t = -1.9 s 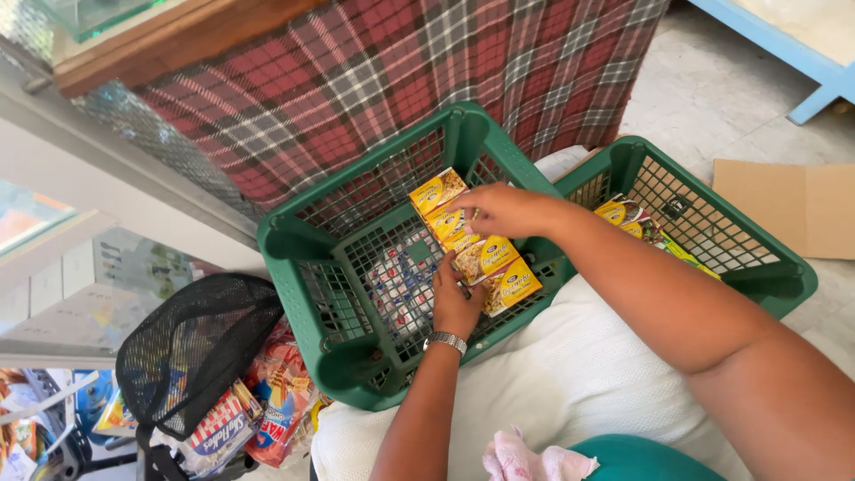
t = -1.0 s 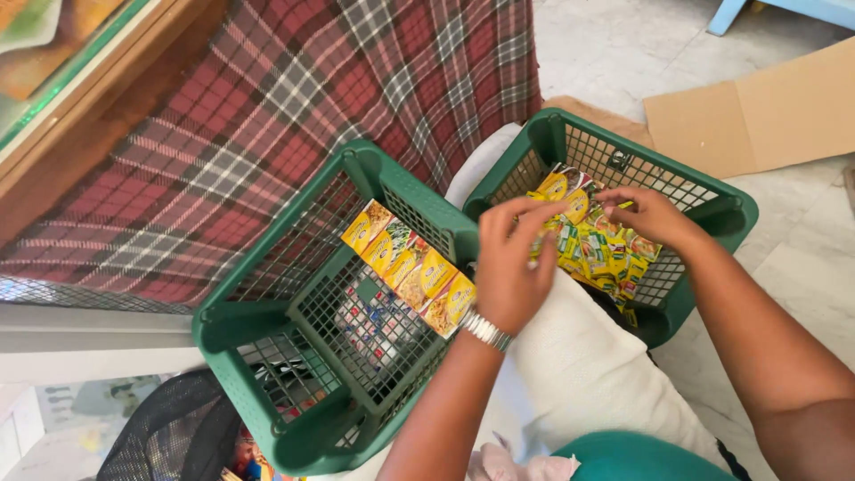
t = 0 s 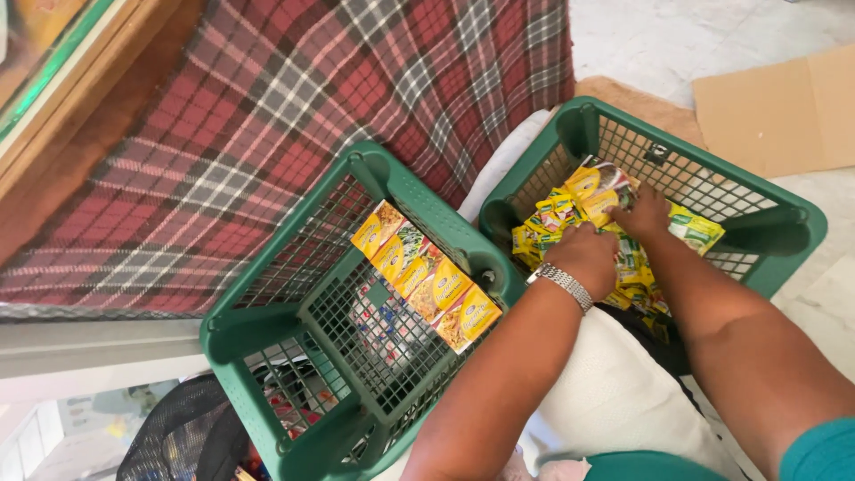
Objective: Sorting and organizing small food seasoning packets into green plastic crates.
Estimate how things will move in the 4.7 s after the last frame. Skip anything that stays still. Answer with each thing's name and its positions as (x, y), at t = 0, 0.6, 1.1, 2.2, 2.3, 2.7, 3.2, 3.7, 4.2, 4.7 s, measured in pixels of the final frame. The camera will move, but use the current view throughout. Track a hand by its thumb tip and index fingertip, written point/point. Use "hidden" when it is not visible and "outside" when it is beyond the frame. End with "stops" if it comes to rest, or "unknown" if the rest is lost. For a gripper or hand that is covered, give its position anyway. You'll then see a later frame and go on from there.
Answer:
yellow two-packet strip with green and dark brown food pictures: (597, 190) (616, 235) (645, 247) (601, 253) (570, 272) (408, 357) (229, 393) (266, 342) (345, 301) (372, 281)
left hand: (607, 264)/(613, 252) (604, 265)/(603, 252) (609, 245)/(623, 225) (570, 223)/(566, 196) (544, 235)/(536, 211) (425, 291)/(418, 289) (269, 350)/(271, 336) (294, 336)/(294, 327) (380, 315)/(348, 290) (399, 305)/(384, 288)
right hand: (605, 212)/(633, 189) (611, 246)/(616, 226) (645, 246)/(641, 231) (664, 210)/(657, 207) (647, 210)/(653, 215) (517, 265)/(517, 248) (296, 336)/(278, 312) (305, 303)/(262, 259) (370, 267)/(359, 251) (398, 242)/(387, 232)

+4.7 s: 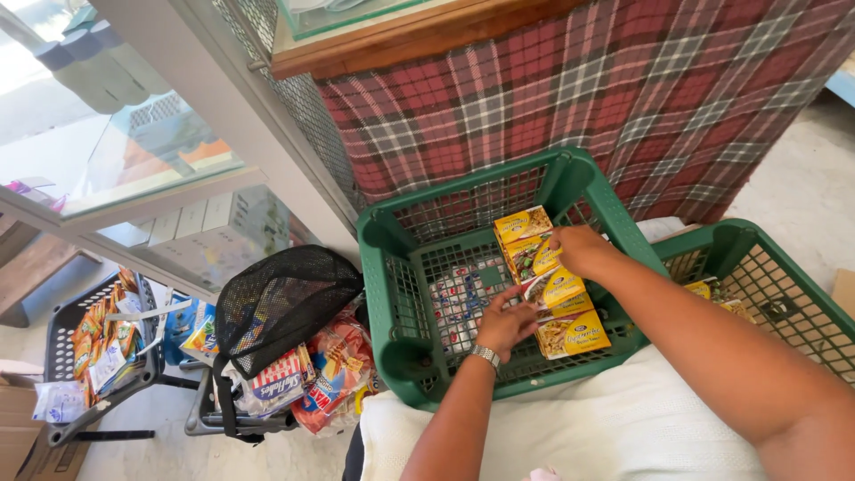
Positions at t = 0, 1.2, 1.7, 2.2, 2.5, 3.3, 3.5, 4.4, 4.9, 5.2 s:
yellow two-packet strip with green and dark brown food pictures: (548, 271) (546, 263) (543, 266) (542, 264) (538, 255) (534, 247) (535, 249) (539, 243) (540, 243) (530, 246)
left hand: (531, 308)/(518, 289) (537, 302)/(521, 275) (538, 308)/(531, 280) (551, 317)/(538, 277) (550, 319)/(534, 277) (551, 316)/(535, 274) (551, 311)/(533, 270) (549, 301)/(532, 272) (553, 304)/(535, 272) (551, 302)/(539, 268)
right hand: (560, 258)/(555, 247) (552, 284)/(547, 251) (554, 278)/(548, 254) (564, 273)/(544, 251) (559, 267)/(541, 245) (559, 274)/(541, 250) (561, 272)/(543, 247) (565, 271)/(543, 244) (564, 268)/(545, 244) (557, 252)/(545, 225)

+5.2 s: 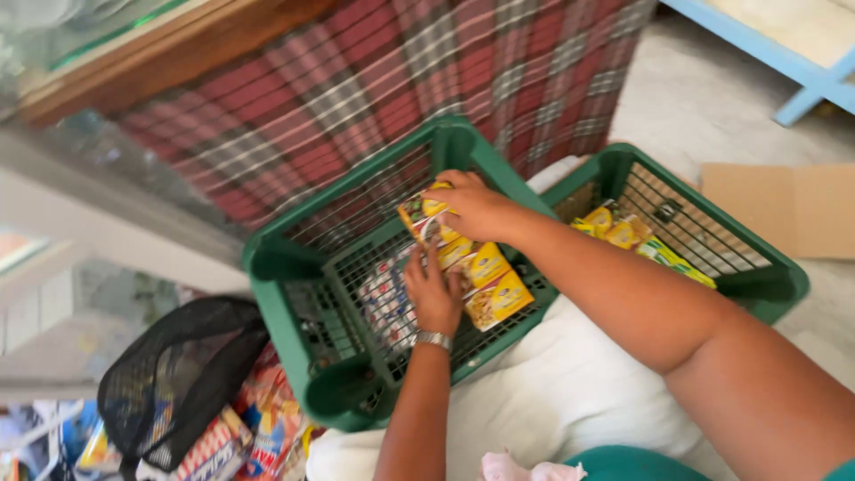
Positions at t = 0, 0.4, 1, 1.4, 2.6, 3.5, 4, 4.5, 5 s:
yellow two-packet strip with green and orange food pictures: hidden hidden (641, 302) (641, 302) (628, 258) (672, 252) (702, 244) (775, 201) (714, 227)
left hand: (457, 270)/(435, 241) (495, 264)/(483, 225) (690, 234)/(708, 212) (661, 264)/(660, 252) (641, 280)/(635, 270) (650, 275)/(627, 258) (670, 260)/(674, 237) (728, 221)/(742, 191) (649, 273)/(655, 206)
right hand: (444, 221)/(425, 197) (568, 153)/(554, 125) (713, 230)/(711, 215) (673, 239)/(676, 223) (624, 263)/(625, 255) (689, 266)/(700, 218) (720, 269)/(745, 247) (766, 245)/(790, 203) (734, 265)/(757, 204)

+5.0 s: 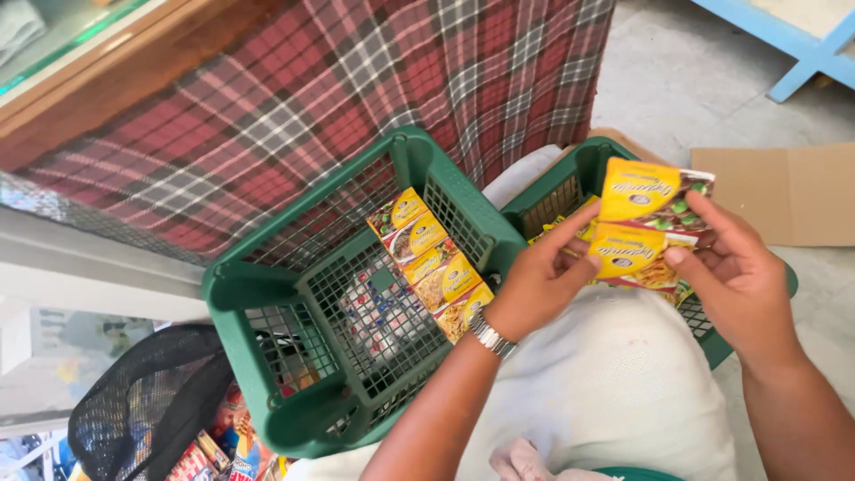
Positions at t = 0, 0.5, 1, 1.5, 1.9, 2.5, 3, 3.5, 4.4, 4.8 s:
yellow two-packet strip with green and orange food pictures: (647, 224) (439, 258) (359, 248) (424, 278) (422, 284) (423, 282) (426, 285) (427, 282) (428, 283) (441, 289)
left hand: (599, 265)/(602, 203) (425, 284)/(411, 240) (364, 277)/(342, 247) (421, 304)/(402, 279) (425, 313)/(391, 278) (431, 314)/(390, 274) (441, 315)/(387, 267) (442, 313)/(388, 263) (449, 310)/(387, 267) (434, 308)/(404, 275)
right hand: (677, 254)/(696, 196) (484, 278)/(464, 218) (386, 250)/(360, 207) (446, 271)/(430, 249) (446, 278)/(435, 262) (448, 292)/(448, 272) (449, 291)/(444, 270) (454, 295)/(445, 262) (454, 296)/(429, 250) (450, 280)/(420, 252)

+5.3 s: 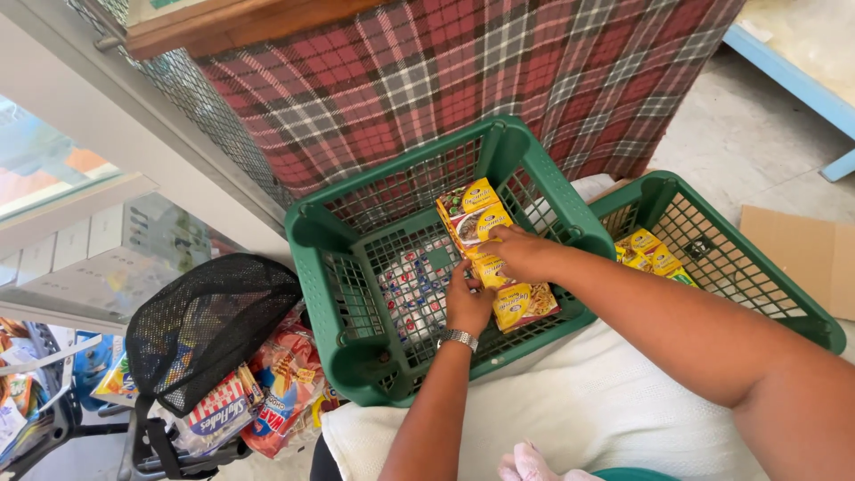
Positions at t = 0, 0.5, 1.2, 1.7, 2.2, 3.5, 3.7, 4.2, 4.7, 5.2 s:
yellow packet strip with golden food pictures: (649, 253) (649, 253) (649, 253) (649, 253) (649, 253) (649, 253) (657, 251) (652, 261) (639, 279) (645, 299)
left hand: (493, 290)/(467, 260) (512, 319)/(475, 256) (518, 313)/(479, 253) (519, 281)/(495, 235) (738, 259)/(771, 232) (671, 285)/(653, 261) (660, 285)/(651, 265) (663, 284)/(648, 261) (661, 284)/(653, 272) (666, 288)/(644, 264)
right hand: (507, 274)/(473, 244) (513, 291)/(504, 275) (512, 285)/(500, 268) (609, 228)/(586, 199) (750, 268)/(747, 249) (671, 264)/(671, 254) (676, 259)/(687, 234) (663, 260)/(682, 236) (654, 272)/(670, 245) (673, 283)/(675, 269)

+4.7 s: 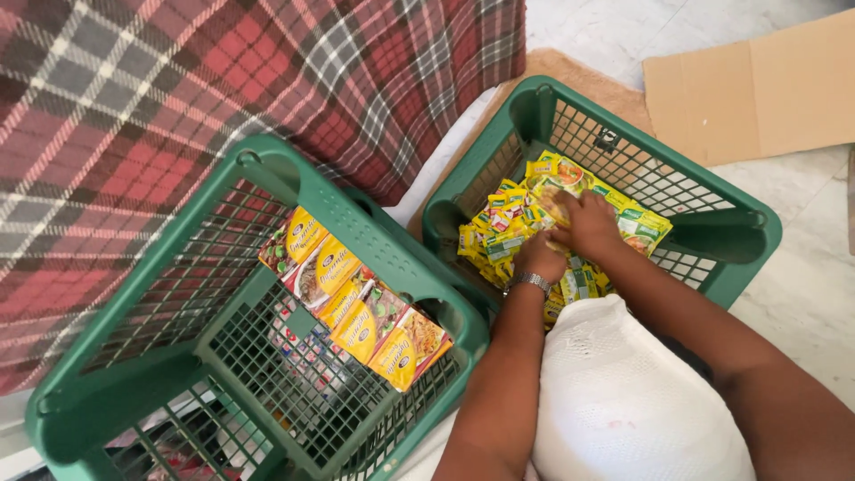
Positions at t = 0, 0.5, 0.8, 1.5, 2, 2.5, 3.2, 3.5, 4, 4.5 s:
yellow packet strip with golden food pictures: (553, 211) (566, 230) (571, 239) (618, 232) (682, 221) (550, 284) (239, 343) (267, 277) (326, 274) (335, 250)
left hand: (560, 251)/(550, 234) (567, 255)/(537, 227) (579, 255)/(534, 210) (599, 239)/(577, 222) (676, 299)/(673, 267) outside outside (116, 474)/(121, 426) (265, 379)/(247, 353) (298, 355)/(270, 336)
right hand: (549, 238)/(558, 194) (575, 238)/(575, 215) (588, 256)/(578, 244) (655, 244)/(657, 245) (752, 298)/(753, 290) outside outside (131, 435)/(143, 420) (277, 346)/(210, 313) (332, 336)/(305, 305)

